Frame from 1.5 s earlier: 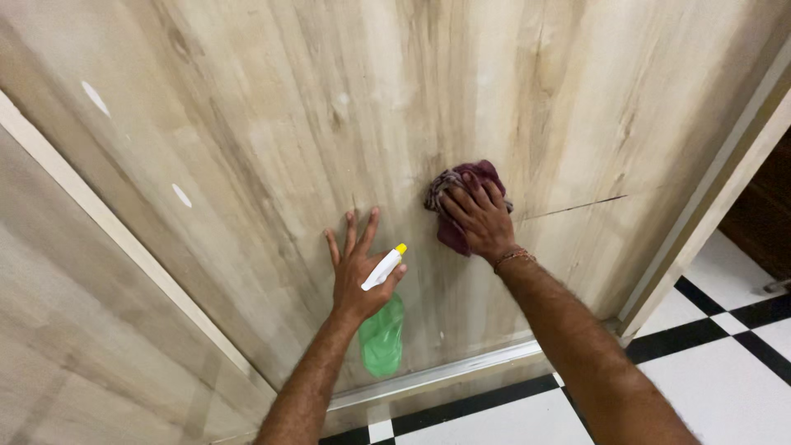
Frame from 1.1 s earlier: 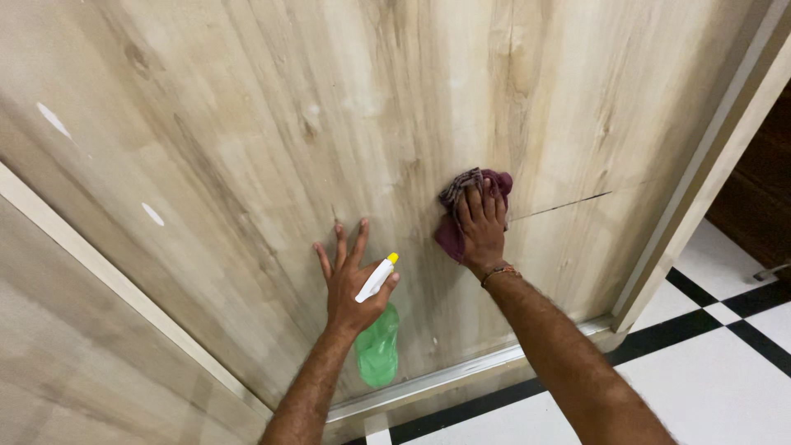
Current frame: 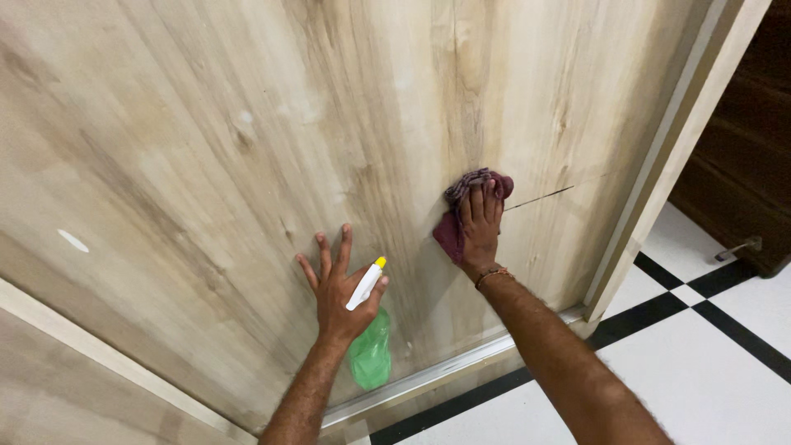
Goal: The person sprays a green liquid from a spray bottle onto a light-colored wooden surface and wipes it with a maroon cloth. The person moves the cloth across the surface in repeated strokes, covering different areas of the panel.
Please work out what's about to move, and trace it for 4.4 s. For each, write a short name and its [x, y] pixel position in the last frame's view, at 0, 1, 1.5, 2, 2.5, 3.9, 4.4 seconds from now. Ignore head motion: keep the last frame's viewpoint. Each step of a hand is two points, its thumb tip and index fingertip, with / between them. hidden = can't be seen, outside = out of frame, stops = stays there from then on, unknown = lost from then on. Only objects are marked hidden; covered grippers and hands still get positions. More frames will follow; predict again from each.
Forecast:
green spray bottle with white and yellow nozzle: [370, 330] [413, 320] [419, 310] [419, 312] [426, 307] [432, 308] [456, 323]
maroon cloth: [472, 211] [494, 201] [503, 183] [517, 188] [549, 172] [566, 183] [587, 180]
left hand: [384, 281]/[381, 270] [431, 272]/[427, 262] [434, 268]/[430, 258] [437, 266]/[433, 256] [439, 265]/[435, 257] [444, 270]/[440, 262] [478, 289]/[475, 278]
right hand: [445, 221]/[464, 187] [466, 213]/[489, 178] [465, 200]/[502, 161] [483, 205]/[513, 166] [522, 177]/[556, 141] [535, 208]/[579, 172] [549, 203]/[602, 167]

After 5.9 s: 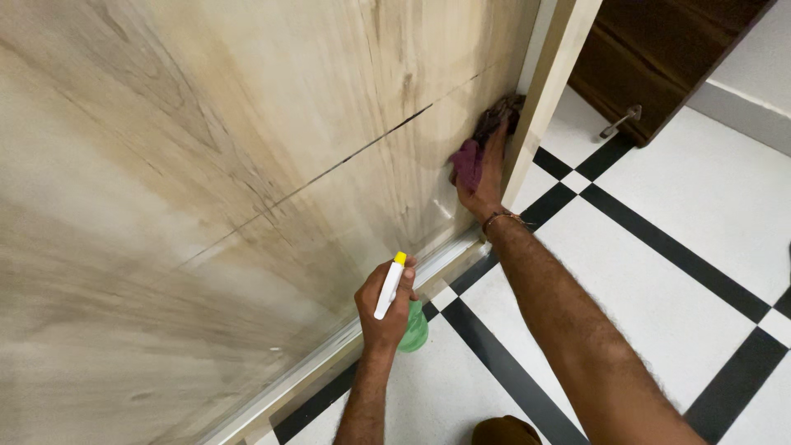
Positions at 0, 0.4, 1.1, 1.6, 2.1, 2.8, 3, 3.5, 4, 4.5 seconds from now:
maroon cloth: [486, 140] [484, 151] [473, 171] [474, 186] [472, 200] [471, 215] [467, 226] [462, 238] [462, 229] [461, 220]
left hand: [410, 267]/[410, 260] [414, 263]/[412, 254] [417, 262]/[410, 248] [420, 266]/[413, 250] [422, 266]/[413, 248] [426, 270]/[418, 252] stops
right hand: [460, 166]/[502, 122] [458, 169]/[502, 130] [457, 190]/[490, 150] [448, 207]/[489, 162] [444, 230]/[486, 188] [445, 240]/[452, 214] [448, 243]/[472, 219] [450, 239]/[460, 223] [447, 234]/[464, 204] [448, 228]/[465, 198]

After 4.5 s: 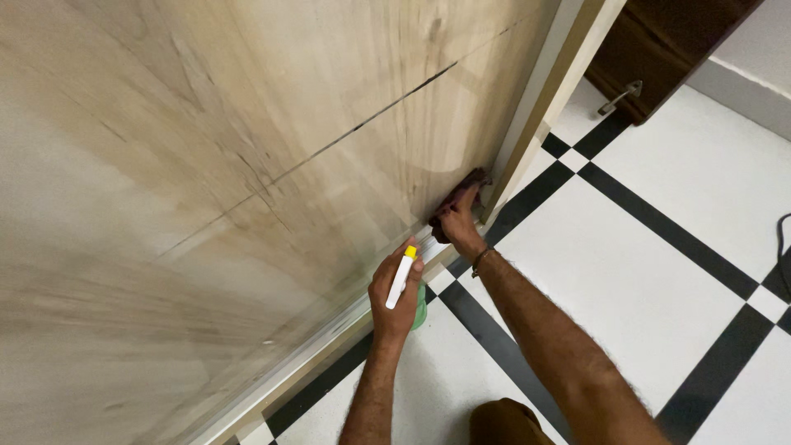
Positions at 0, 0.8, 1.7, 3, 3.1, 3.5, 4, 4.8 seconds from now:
green spray bottle with white and yellow nozzle: [408, 290] [405, 294] [406, 295] [402, 294] [403, 294] [402, 295] [399, 290] [380, 280]
maroon cloth: [457, 201] [465, 174] [465, 167] [465, 128] [470, 127] [452, 137] [470, 116] [460, 101]
left hand: [421, 261]/[414, 244] [418, 263]/[410, 243] [418, 263]/[414, 246] [414, 262]/[408, 242] [413, 263]/[409, 244] [414, 261]/[409, 240] [413, 252]/[408, 230] [392, 236]/[388, 218]
right hand: [444, 210]/[461, 178] [445, 188]/[478, 153] [446, 178]/[482, 148] [431, 143]/[485, 109] [435, 141]/[491, 111] [418, 150]/[468, 115] [429, 136]/[485, 83] [421, 118]/[472, 63]

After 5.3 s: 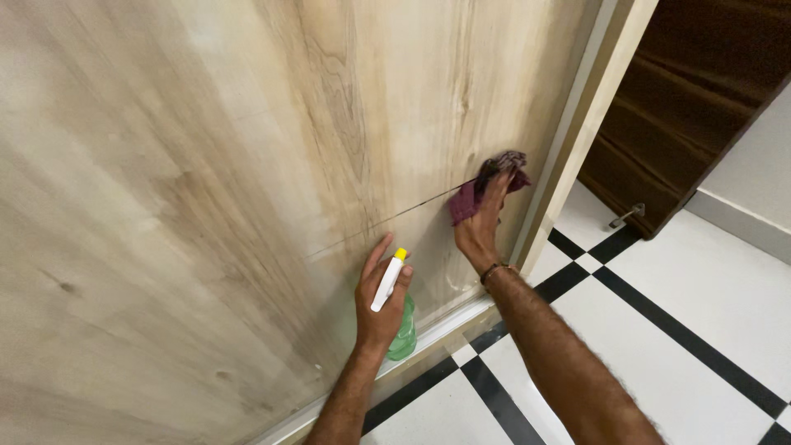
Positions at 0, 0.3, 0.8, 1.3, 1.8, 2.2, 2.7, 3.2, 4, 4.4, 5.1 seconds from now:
green spray bottle with white and yellow nozzle: [395, 307] [394, 308] [389, 314] [388, 321] [394, 322] [399, 319] [401, 324] [403, 324] [410, 322] stops
maroon cloth: [488, 185] [464, 186] [472, 174] [470, 191] [469, 206] [463, 216] [461, 228] [457, 241] [454, 260] [451, 268] [450, 279]
left hand: [408, 267]/[407, 257] [405, 267]/[403, 255] [397, 275]/[396, 263] [398, 285]/[394, 272] [404, 286]/[401, 275] [410, 284]/[406, 271] [412, 290]/[408, 279] [414, 293]/[410, 283] [422, 294]/[417, 286] [427, 296]/[420, 284] [432, 308]/[426, 293]
right hand: [458, 190]/[504, 168] [436, 200]/[467, 160] [438, 180]/[482, 150] [437, 198]/[490, 172] [436, 215]/[486, 188] [429, 228]/[480, 201] [428, 238]/[474, 214] [428, 250]/[471, 231] [428, 266]/[466, 248] [428, 277]/[463, 259] [430, 292]/[462, 271]

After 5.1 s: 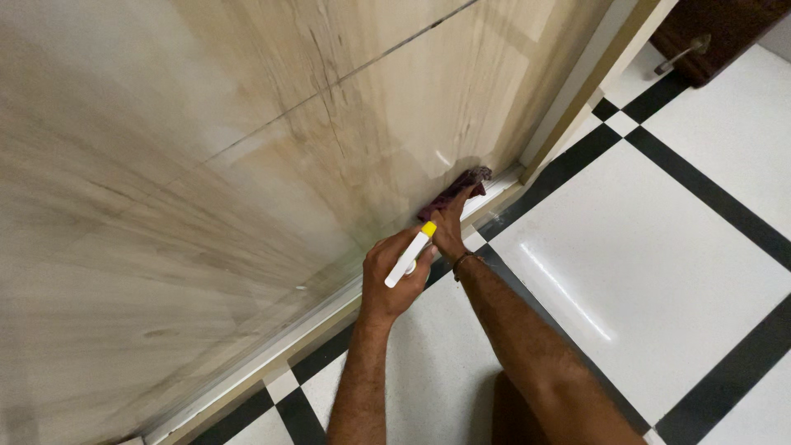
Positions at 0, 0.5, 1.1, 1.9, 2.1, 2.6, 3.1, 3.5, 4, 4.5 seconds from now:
green spray bottle with white and yellow nozzle: [410, 262] [406, 267] [403, 270] [401, 285] [397, 291] [395, 293] [398, 293] [395, 297] [397, 300] [389, 301]
maroon cloth: [455, 193] [453, 205] [446, 210] [445, 185] [445, 183] [451, 180] [459, 169] [457, 169] [461, 164] [467, 148]
left hand: [434, 247]/[427, 228] [418, 242]/[421, 227] [415, 249]/[420, 236] [413, 262]/[416, 251] [405, 264]/[410, 249] [402, 262]/[406, 249] [405, 264]/[408, 251] [402, 269]/[405, 254] [406, 270]/[407, 250] [394, 268]/[396, 249]
right hand: [432, 209]/[470, 182] [430, 217]/[450, 187] [424, 223]/[432, 204] [424, 208]/[445, 177] [423, 209]/[443, 177] [424, 204]/[458, 168] [428, 194]/[466, 158] [423, 189]/[465, 153] [431, 189]/[469, 141] [431, 181]/[467, 127]

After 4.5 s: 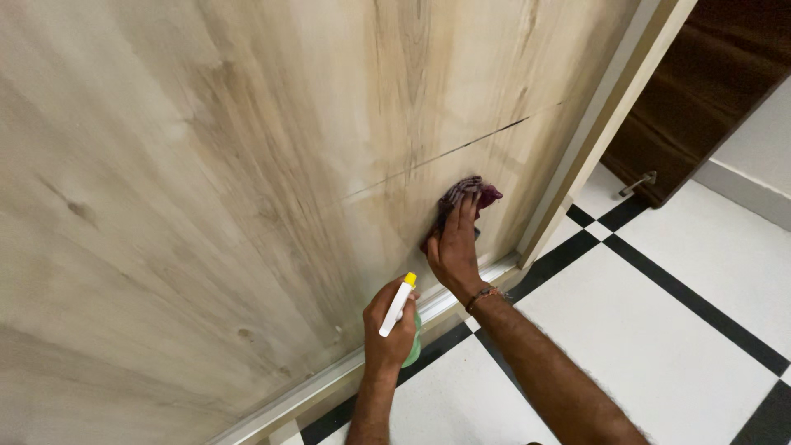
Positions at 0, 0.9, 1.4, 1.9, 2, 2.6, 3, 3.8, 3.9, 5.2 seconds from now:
green spray bottle with white and yellow nozzle: [403, 321] [388, 297] [380, 281] [375, 279] [373, 277] [372, 276] [371, 274] [370, 274] [371, 272] [369, 288]
maroon cloth: [462, 209] [449, 194] [450, 179] [438, 183] [437, 180] [427, 184] [429, 189] [428, 202] [429, 206] [433, 233]
left hand: [407, 294]/[409, 279] [394, 263]/[398, 241] [386, 246]/[385, 217] [381, 240]/[379, 205] [381, 237]/[380, 203] [382, 236]/[381, 203] [380, 238]/[381, 201] [381, 242]/[379, 204] [381, 242]/[381, 203] [379, 262]/[383, 223]
right hand: [435, 233]/[462, 194] [419, 218]/[447, 179] [423, 199]/[450, 159] [417, 207]/[429, 169] [418, 206]/[429, 168] [400, 203]/[430, 169] [402, 199]/[434, 177] [401, 212]/[429, 186] [405, 214]/[440, 194] [416, 234]/[444, 225]

